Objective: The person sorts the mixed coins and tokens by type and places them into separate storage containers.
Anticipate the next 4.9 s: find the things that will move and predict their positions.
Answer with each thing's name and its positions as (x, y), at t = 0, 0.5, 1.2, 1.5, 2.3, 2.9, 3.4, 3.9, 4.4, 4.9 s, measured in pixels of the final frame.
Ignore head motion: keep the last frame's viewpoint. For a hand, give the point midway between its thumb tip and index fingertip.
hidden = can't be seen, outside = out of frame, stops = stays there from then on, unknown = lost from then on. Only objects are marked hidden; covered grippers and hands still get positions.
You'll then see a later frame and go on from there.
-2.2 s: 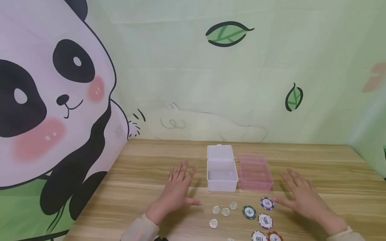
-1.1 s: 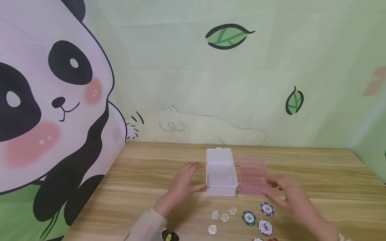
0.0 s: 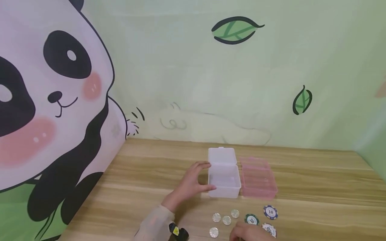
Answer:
silver coin: hidden hidden hidden hidden (226, 225) (223, 185) (216, 178) (214, 184) hidden hidden
right hand: (226, 236) outside outside outside (221, 216) (219, 180) (213, 173) (210, 178) stops

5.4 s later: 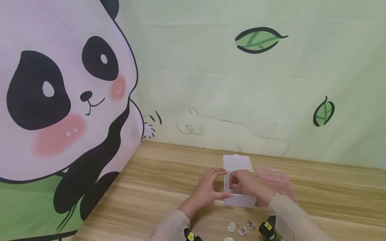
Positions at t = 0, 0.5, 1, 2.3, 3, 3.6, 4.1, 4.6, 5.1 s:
silver coin: (251, 224) (251, 224) (251, 224) (251, 224) (251, 225) (251, 227) (250, 222) (249, 207) (243, 190)
right hand: (226, 181) (233, 178) (239, 193) (243, 218) (244, 217) (244, 217) (244, 212) (244, 199) (239, 185)

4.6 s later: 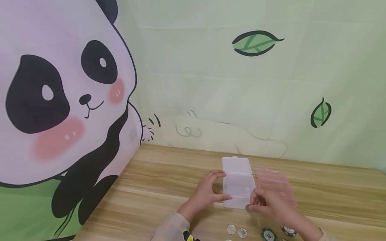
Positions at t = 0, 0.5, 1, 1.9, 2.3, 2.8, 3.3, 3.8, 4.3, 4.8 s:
silver coin: (249, 208) (242, 192) (234, 188) hidden hidden hidden hidden hidden hidden hidden
right hand: (244, 200) (238, 186) (231, 182) (228, 187) (229, 186) (229, 181) (233, 178) (239, 183) (240, 204) (238, 219)

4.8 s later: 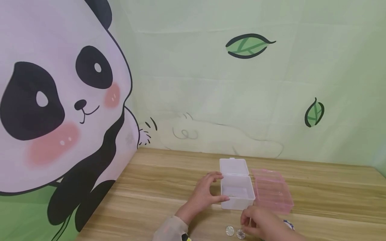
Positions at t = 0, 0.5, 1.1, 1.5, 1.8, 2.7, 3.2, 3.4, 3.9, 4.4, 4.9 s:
silver coin: (241, 234) (241, 234) (240, 233) (241, 234) (240, 235) (241, 222) (240, 203) (239, 196) (233, 189) (231, 193) hidden
right hand: (236, 219) (234, 224) (234, 225) (234, 225) (234, 225) (235, 213) (235, 196) (234, 189) (230, 183) (227, 185) (227, 187)

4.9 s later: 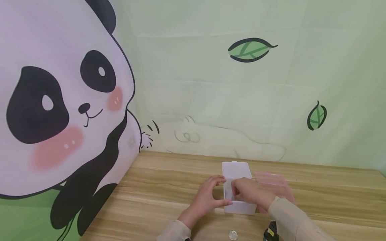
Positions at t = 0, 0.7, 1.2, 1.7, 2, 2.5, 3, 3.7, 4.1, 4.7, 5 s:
right hand: (230, 190) (231, 189) (231, 189) (230, 186) (231, 186) (232, 193) (230, 211) (228, 236) (226, 238) stops

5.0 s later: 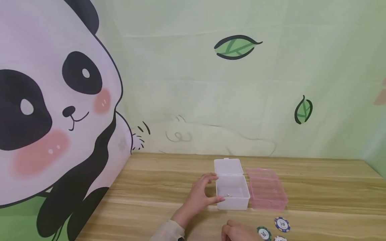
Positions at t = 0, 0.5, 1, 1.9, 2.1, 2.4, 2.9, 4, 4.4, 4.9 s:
silver coin: hidden hidden hidden hidden hidden (228, 230) (230, 217) (228, 188) (227, 190) (227, 194)
right hand: (218, 236) (219, 235) (218, 236) (222, 232) (222, 227) (223, 220) (225, 208) (225, 182) (223, 184) (224, 185)

